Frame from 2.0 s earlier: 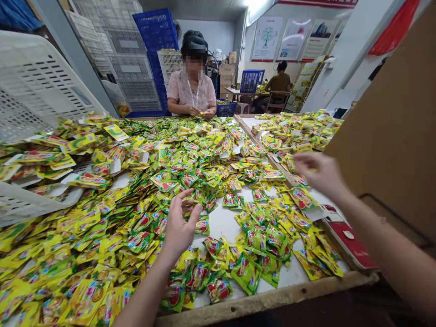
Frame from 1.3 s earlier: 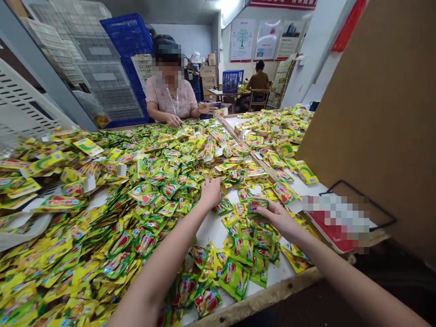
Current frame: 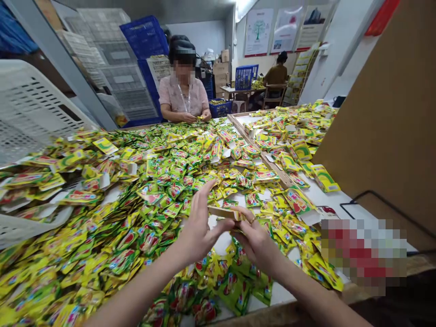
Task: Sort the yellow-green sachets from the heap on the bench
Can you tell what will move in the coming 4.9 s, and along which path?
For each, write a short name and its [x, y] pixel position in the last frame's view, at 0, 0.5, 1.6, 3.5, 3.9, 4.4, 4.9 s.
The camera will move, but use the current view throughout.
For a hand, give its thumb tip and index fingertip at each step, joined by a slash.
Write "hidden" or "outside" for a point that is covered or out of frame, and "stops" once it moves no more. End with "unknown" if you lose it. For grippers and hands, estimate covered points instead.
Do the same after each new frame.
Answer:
bunch of yellow-green sachets: [238, 223] [237, 250] [200, 228] hidden hidden hidden hidden
small yellow-green carton: [223, 213] [201, 235] [196, 246] [266, 173] hidden hidden hidden
bunch of yellow-green sachets: hidden hidden hidden hidden hidden [256, 193] [273, 199]
left hand: [232, 220]/[223, 194] [207, 238]/[202, 220] [203, 251]/[194, 231] [201, 238]/[192, 216] [223, 219]/[226, 214] [230, 190]/[228, 193] [258, 185]/[255, 191]
right hand: [236, 231]/[224, 222] [240, 256]/[229, 253] [197, 241]/[202, 225] [276, 171]/[282, 159] [253, 203]/[248, 198] [251, 193]/[250, 194] [271, 196]/[269, 191]

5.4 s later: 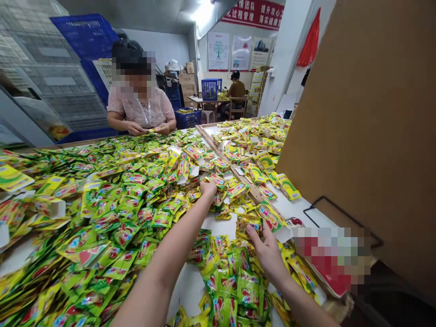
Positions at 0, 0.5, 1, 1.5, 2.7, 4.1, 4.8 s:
bunch of yellow-green sachets: [249, 227] [247, 235] [197, 306] [168, 304] hidden hidden hidden
small yellow-green carton: [215, 182] [184, 263] outside outside [134, 313] [260, 138] hidden
left hand: [218, 174]/[214, 173] [199, 284]/[184, 248] outside/[168, 319] outside/[159, 303] outside/[128, 289] [160, 318]/[155, 275] [181, 215]/[182, 212]
right hand: [248, 223]/[250, 214] [244, 243]/[246, 229] [200, 325]/[185, 317] [164, 318]/[170, 295] outside/[138, 323] [259, 151]/[252, 150] [227, 211]/[220, 204]

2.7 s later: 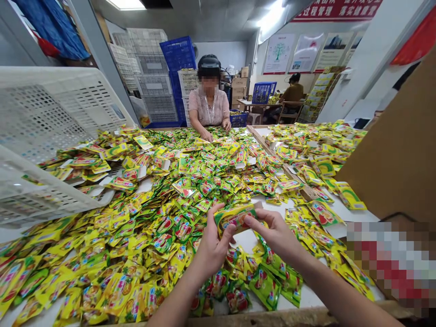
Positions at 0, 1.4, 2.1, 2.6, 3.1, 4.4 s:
small yellow-green carton: [235, 216] [332, 135] hidden hidden hidden hidden
bunch of yellow-green sachets: hidden hidden [268, 194] [270, 211] [278, 216] [287, 226]
left hand: [233, 222]/[224, 208] [240, 232]/[232, 212] [239, 189]/[239, 187] [256, 192]/[254, 201] [268, 206]/[265, 214] [255, 198]/[271, 192]
right hand: [242, 217]/[236, 222] [329, 146]/[319, 146] [278, 197]/[270, 191] [281, 210]/[272, 205] [291, 221]/[281, 206] [291, 217]/[279, 214]

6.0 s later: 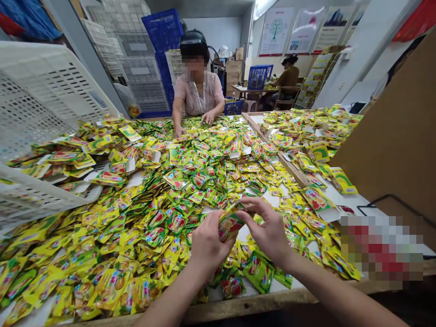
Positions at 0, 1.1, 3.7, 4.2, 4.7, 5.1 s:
small yellow-green carton: [230, 223] [221, 214] hidden hidden hidden hidden
small yellow carton with green arc: hidden hidden [219, 172] [216, 160] stops
small yellow-green carton: hidden hidden [239, 199] [242, 210] stops
left hand: [234, 231]/[226, 215] [220, 215]/[212, 210] unknown
right hand: [239, 210]/[238, 204] [226, 217]/[229, 213] [221, 188]/[219, 175] [256, 151]/[264, 147] [247, 166]/[247, 158] [258, 163]/[253, 161]

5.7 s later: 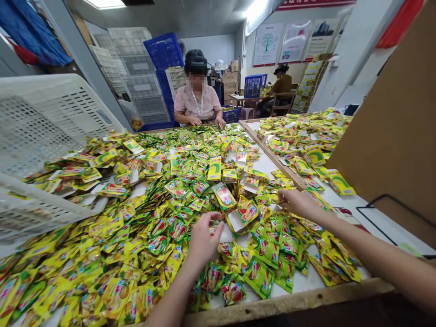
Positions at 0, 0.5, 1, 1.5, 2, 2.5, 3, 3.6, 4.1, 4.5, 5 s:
small yellow-green carton: [243, 215] [243, 215] [243, 215] [243, 215] [245, 208] [200, 215] [212, 227] [215, 225] [215, 221] [217, 224] [216, 225]
bunch of yellow-green sachets: hidden [274, 205] [236, 227] [269, 232] [262, 215] [218, 224] [226, 216] [223, 220] hidden hidden hidden
left hand: [220, 221]/[219, 214] [201, 204]/[203, 205] [230, 225]/[227, 229] [230, 214]/[231, 213] [236, 212]/[238, 214] [208, 204]/[205, 203] [223, 230]/[209, 218] [219, 230]/[214, 219] [218, 231]/[206, 207] [223, 235]/[210, 215] [220, 231]/[209, 215]
right hand: [280, 205]/[279, 204] [270, 209]/[276, 204] [239, 216]/[234, 223] [265, 231]/[261, 226] [258, 216]/[257, 214] [221, 240]/[210, 237] [223, 222]/[221, 214] [218, 230]/[216, 222] [223, 214]/[230, 207] [230, 213]/[235, 213] [214, 228]/[213, 227]

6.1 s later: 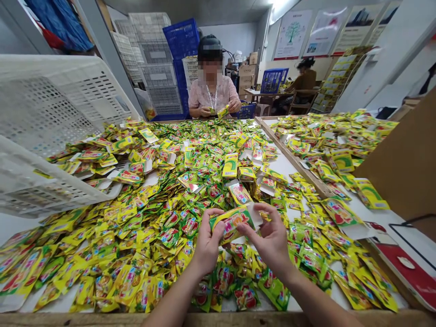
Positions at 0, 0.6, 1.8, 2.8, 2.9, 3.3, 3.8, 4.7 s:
small yellow-green carton: [234, 223] [308, 152] hidden hidden hidden hidden hidden hidden
small yellow-green carton: [240, 193] [240, 193] hidden [255, 216] [257, 216] [252, 194] [228, 209] [238, 230]
bunch of yellow-green sachets: hidden hidden [280, 202] [307, 195] [297, 196] [272, 219] [281, 219] [260, 219]
left hand: [226, 223]/[222, 217] [223, 219]/[208, 203] [231, 199]/[231, 204] [254, 221]/[249, 207] [254, 227]/[251, 208] [243, 208]/[234, 186] [237, 216]/[223, 201] [242, 238]/[236, 218]
right hand: [241, 223]/[252, 207] [309, 157]/[323, 152] [273, 203]/[273, 195] [304, 193]/[300, 194] [295, 199]/[290, 197] [270, 221]/[260, 215] [273, 222]/[267, 215] [259, 224]/[255, 219]

